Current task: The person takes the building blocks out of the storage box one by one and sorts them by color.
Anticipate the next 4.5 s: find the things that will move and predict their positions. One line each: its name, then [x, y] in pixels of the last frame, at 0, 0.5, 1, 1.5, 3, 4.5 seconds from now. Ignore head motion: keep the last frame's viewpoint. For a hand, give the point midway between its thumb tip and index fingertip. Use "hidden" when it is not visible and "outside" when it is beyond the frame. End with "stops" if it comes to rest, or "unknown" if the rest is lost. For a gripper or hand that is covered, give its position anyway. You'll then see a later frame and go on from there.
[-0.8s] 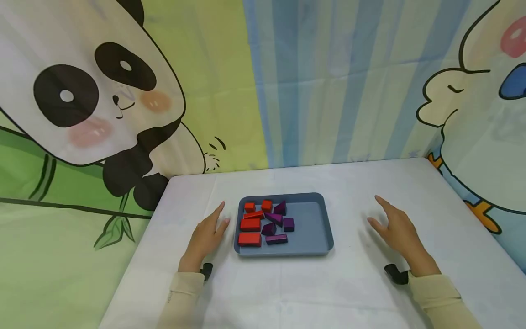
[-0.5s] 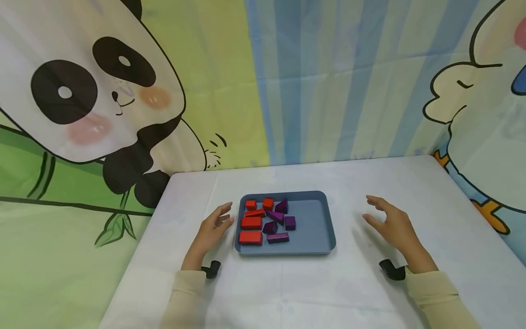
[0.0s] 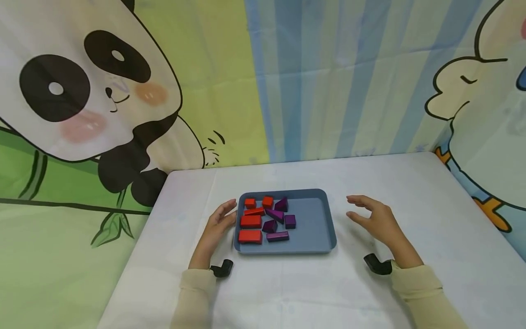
purple cube block: [290, 221] [290, 221] [290, 221] [290, 221] [339, 193] [339, 198]
right hand: [346, 207] [320, 207] [299, 211] [288, 222] [339, 193] [321, 182]

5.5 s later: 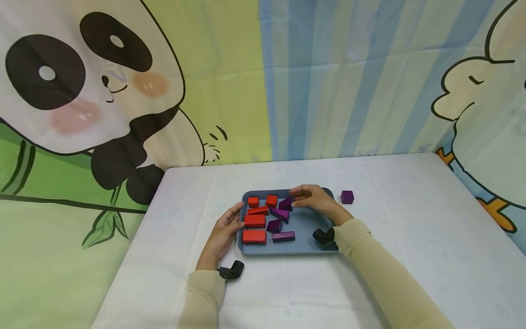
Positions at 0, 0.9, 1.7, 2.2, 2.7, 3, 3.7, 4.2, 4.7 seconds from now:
purple trapezoid block: [286, 204] [297, 199] [333, 189] [360, 186] [369, 191] [367, 194] stops
right hand: [290, 198] [297, 193] [335, 184] [363, 182] [369, 187] [367, 190] [370, 182] [353, 181] [333, 196]

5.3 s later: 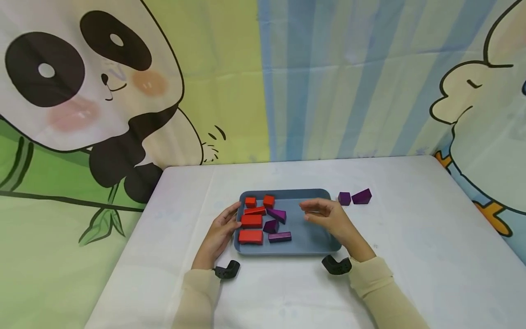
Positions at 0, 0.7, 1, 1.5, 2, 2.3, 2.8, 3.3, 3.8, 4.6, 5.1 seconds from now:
purple rectangular bar block: [279, 237] [279, 237] [280, 236] [287, 231] [311, 214] [334, 202] [367, 190] [384, 189] [386, 194] stops
right hand: [302, 212] [282, 232] [283, 238] [290, 230] [318, 214] [340, 201] [374, 189] [389, 186] [390, 192] [392, 186] [371, 177]

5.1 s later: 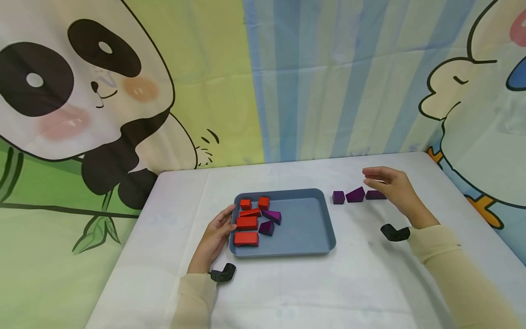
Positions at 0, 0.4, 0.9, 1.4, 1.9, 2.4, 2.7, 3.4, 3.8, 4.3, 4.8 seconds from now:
long tapered purple block: [273, 217] [273, 217] [273, 217] [273, 217] [272, 215] [274, 214] [280, 200] [306, 184] [330, 179] [362, 178] [392, 180]
right hand: [363, 175] [338, 178] [305, 189] [284, 200] [273, 216] [276, 215] [283, 201] [313, 183] [337, 178] [370, 176] [397, 179]

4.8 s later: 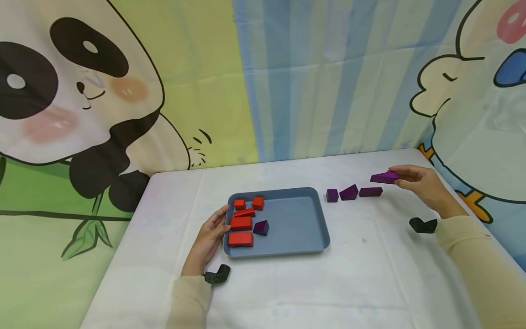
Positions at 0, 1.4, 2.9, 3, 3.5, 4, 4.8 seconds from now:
long tapered purple block: [385, 177] [398, 190] stops
right hand: [389, 176] [404, 187] [314, 191] [307, 193] [282, 202] [267, 213] [261, 227]

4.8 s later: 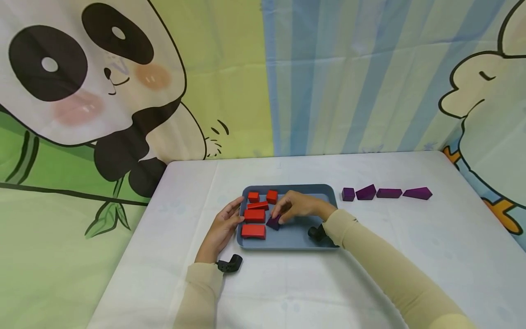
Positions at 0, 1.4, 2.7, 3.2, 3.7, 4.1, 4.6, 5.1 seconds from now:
short dark purple wedge block: [275, 222] [365, 183] [441, 188] stops
right hand: [274, 221] [365, 181] [442, 185] [441, 190] [443, 170] [413, 166] [364, 171] [321, 176]

